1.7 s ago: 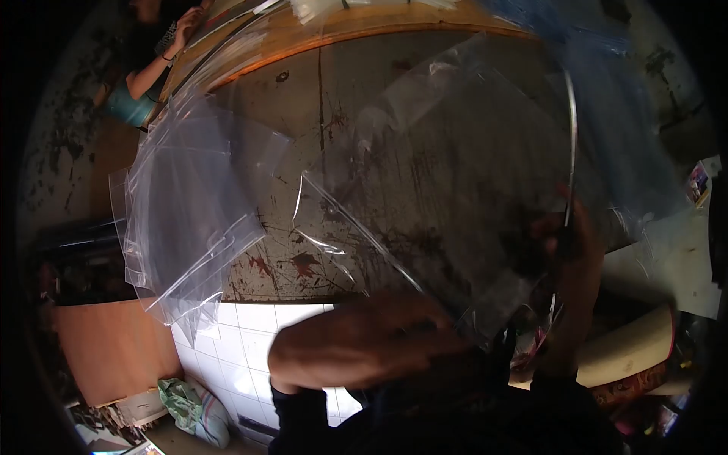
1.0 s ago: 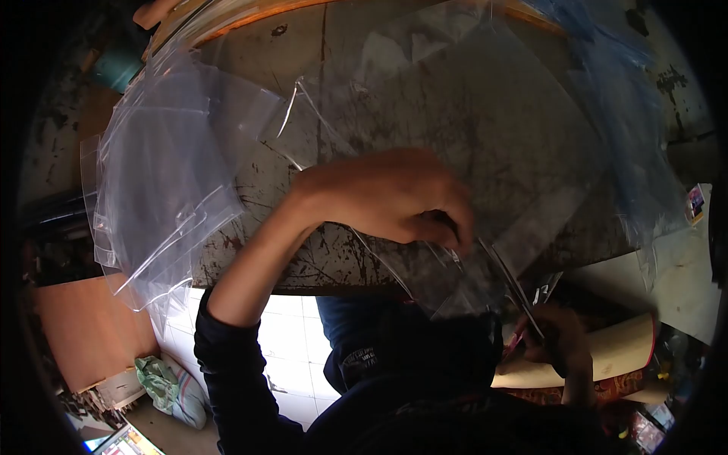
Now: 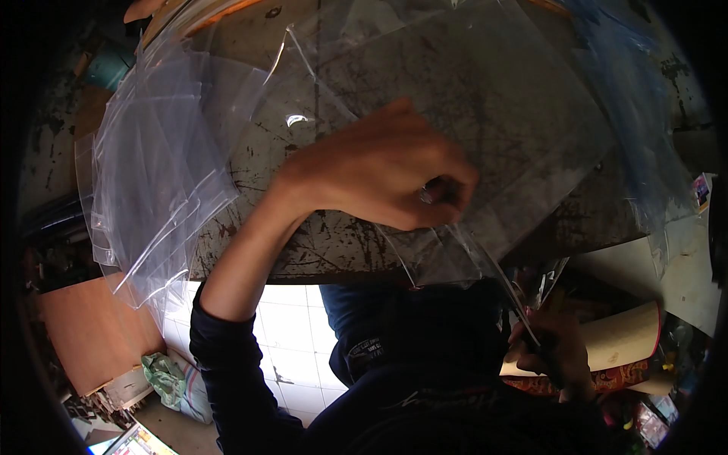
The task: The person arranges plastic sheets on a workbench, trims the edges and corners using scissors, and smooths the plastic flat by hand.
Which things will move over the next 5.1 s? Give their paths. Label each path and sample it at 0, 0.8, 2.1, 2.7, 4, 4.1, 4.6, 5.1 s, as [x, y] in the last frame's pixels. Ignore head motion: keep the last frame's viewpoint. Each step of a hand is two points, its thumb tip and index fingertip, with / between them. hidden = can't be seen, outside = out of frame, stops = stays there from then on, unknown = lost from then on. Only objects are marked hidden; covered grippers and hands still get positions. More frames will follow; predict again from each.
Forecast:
large black-handled scissors: [518, 304] [527, 312] [532, 307] [530, 305] [515, 292] stops
clear plastic sheet cover: [455, 119] [445, 120] [444, 121] [445, 115] [435, 113] stops
left hand: [442, 217]/[436, 209] [442, 212]/[439, 210] [465, 224]/[464, 220] [465, 218]/[463, 219] [435, 204]/[453, 190] [434, 202]/[452, 190] [436, 202]/[454, 188] [412, 180]/[417, 169]
right hand: [506, 371]/[514, 342] [514, 367]/[529, 334] [521, 359]/[533, 334] [515, 369]/[536, 338] [498, 354]/[511, 325] [497, 353]/[511, 323] [499, 349]/[513, 322] [497, 346]/[510, 316]

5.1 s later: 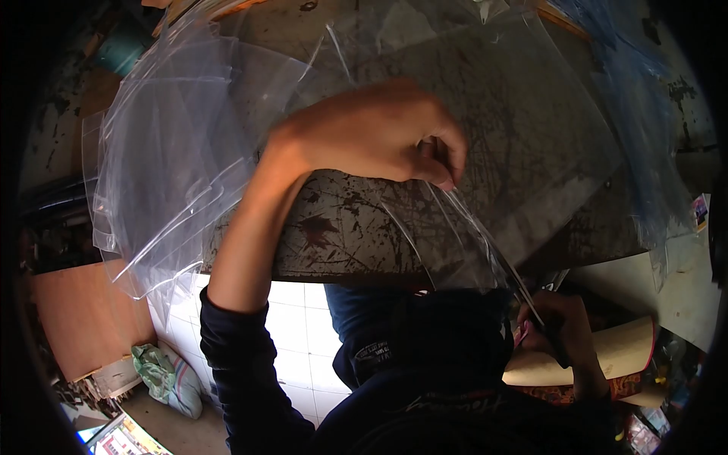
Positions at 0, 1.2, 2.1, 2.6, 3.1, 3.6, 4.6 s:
large black-handled scissors: [527, 298] [522, 299] [523, 301] [532, 312] [529, 313] [525, 303] [532, 295]
clear plastic sheet cover: [472, 127] [470, 142] [476, 153] [496, 160] [498, 165] [490, 165] [486, 170]
left hand: [446, 185]/[451, 175] [438, 187]/[453, 179] [444, 203]/[458, 200] [456, 216]/[471, 213] [427, 203]/[439, 190] [438, 189]/[439, 183] [440, 182]/[443, 176]
right hand: [509, 349]/[521, 321] [505, 354]/[515, 319] [508, 353]/[521, 314] [519, 361]/[534, 313] [517, 357]/[544, 316] [514, 348]/[538, 306] [518, 352]/[536, 304]

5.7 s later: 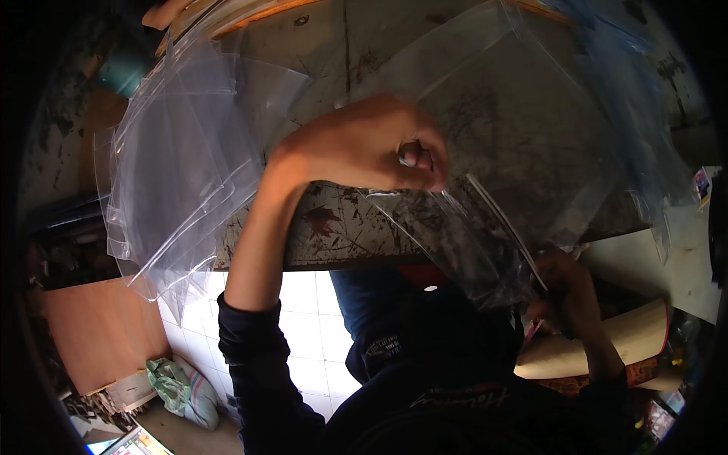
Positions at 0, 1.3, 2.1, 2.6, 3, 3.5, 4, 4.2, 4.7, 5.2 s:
large black-handled scissors: [532, 267] [558, 129] [601, 128] [630, 147] [638, 149] [678, 234] [618, 272] [612, 260] [583, 261] [568, 256]
clear plastic sheet cover: [478, 150] [465, 143] [555, 125] [552, 134] [556, 139] [574, 103] [487, 152] [479, 150] [478, 140] [472, 134]
left hand: [434, 187]/[439, 174] [252, 217]/[245, 213] [558, 265]/[580, 206] [550, 262]/[557, 198] [512, 267]/[491, 224] [478, 259]/[579, 268] [466, 278]/[448, 212] [504, 265]/[521, 241] [496, 256]/[511, 245] [494, 246]/[519, 235]
right hand: [518, 312]/[533, 272] [533, 162]/[556, 137] [591, 158]/[589, 137] [607, 159]/[592, 135] [615, 166]/[604, 139] [643, 236]/[652, 214] [585, 288]/[602, 264] [581, 299]/[588, 266] [555, 301]/[568, 268] [543, 301]/[556, 268]

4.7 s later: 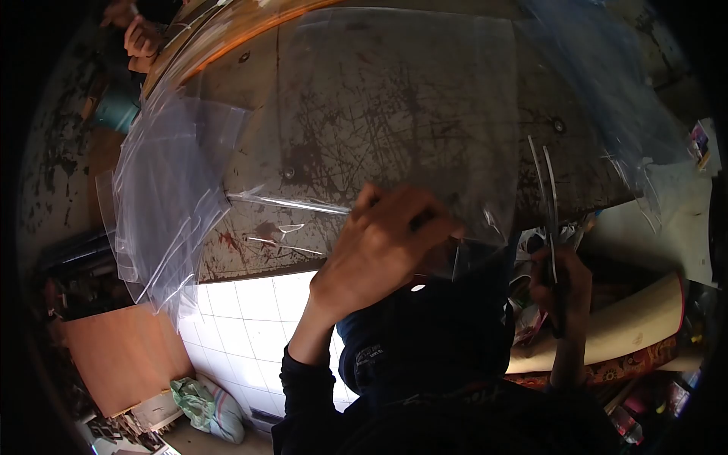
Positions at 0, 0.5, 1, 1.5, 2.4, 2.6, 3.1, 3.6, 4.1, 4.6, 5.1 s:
large black-handled scissors: [553, 245] [535, 241] [538, 244] [551, 277] [561, 267] [558, 267] [558, 263] [548, 268] [546, 275] [545, 272] [549, 278]
left hand: [437, 249]/[449, 236] [435, 239]/[459, 224] [467, 256]/[481, 243] [471, 255]/[475, 243] [476, 256]/[484, 249] [469, 253]/[479, 248] [471, 250]/[480, 239] [474, 251]/[480, 239] [474, 253]/[480, 240] [473, 254]/[480, 239] [466, 261]/[482, 236]
right hand: [523, 292]/[536, 254] [510, 293]/[523, 255] [514, 298]/[526, 259] [555, 301]/[561, 272] [570, 286]/[576, 255] [565, 285]/[572, 254] [576, 278]/[572, 247] [566, 282]/[563, 256] [548, 299]/[558, 267] [564, 290]/[556, 272] [566, 288]/[560, 277]

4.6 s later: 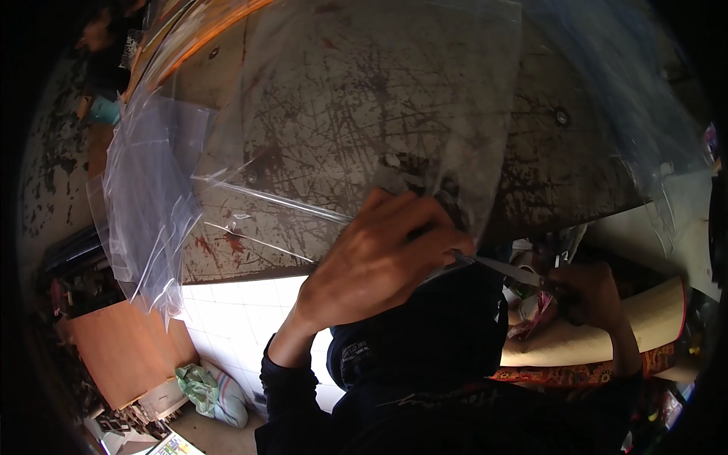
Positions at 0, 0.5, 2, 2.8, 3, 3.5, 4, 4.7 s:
large black-handled scissors: [538, 280] [542, 287] [545, 290] [505, 127] [478, 73] [467, 75] [552, 241] [556, 259]
clear plastic sheet cover: [370, 119] [370, 119] [365, 120] [369, 121] [356, 122] [354, 110] [363, 115] [373, 117]
left hand: [450, 265]/[459, 250] [441, 273]/[460, 248] [425, 272]/[436, 247] [470, 250]/[475, 243] [471, 240]/[478, 229] [212, 221]/[210, 221] [414, 231]/[421, 205] [437, 233]/[445, 225]
right hand: [558, 300]/[550, 282] [560, 299]/[555, 287] [544, 315]/[558, 278] [513, 203]/[520, 133] [495, 153]/[506, 94] [481, 154]/[498, 91] [543, 279]/[566, 237] [578, 280]/[578, 247]

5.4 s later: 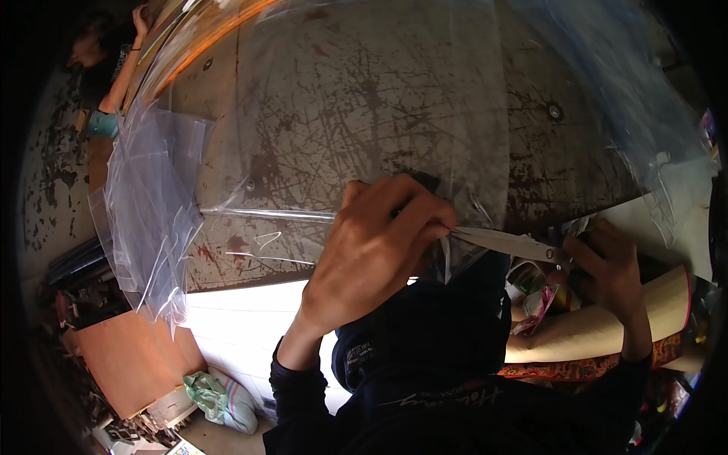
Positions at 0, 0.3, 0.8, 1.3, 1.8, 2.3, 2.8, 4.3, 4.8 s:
large black-handled scissors: [548, 254] [547, 253] [551, 256] [539, 248] [539, 250] [529, 246] [531, 245] [502, 256] [501, 249]
clear plastic sheet cover: [367, 123] [368, 122] [366, 121] [357, 131] [355, 127] [346, 132] [344, 132] [344, 136] [340, 139]
left hand: [433, 231]/[440, 222] [433, 231]/[440, 222] [407, 240]/[419, 215] [407, 233]/[414, 218] [374, 235]/[387, 210] [378, 233]/[385, 219] [381, 233]/[385, 221] [347, 234]/[345, 218] [349, 232]/[346, 221]
right hand: [569, 274]/[566, 243] [561, 281]/[566, 246] [561, 284]/[568, 246] [549, 281]/[559, 239] [548, 286]/[561, 241] [538, 288]/[550, 238] [540, 282]/[547, 238] [505, 305]/[522, 249] [510, 290]/[514, 247]

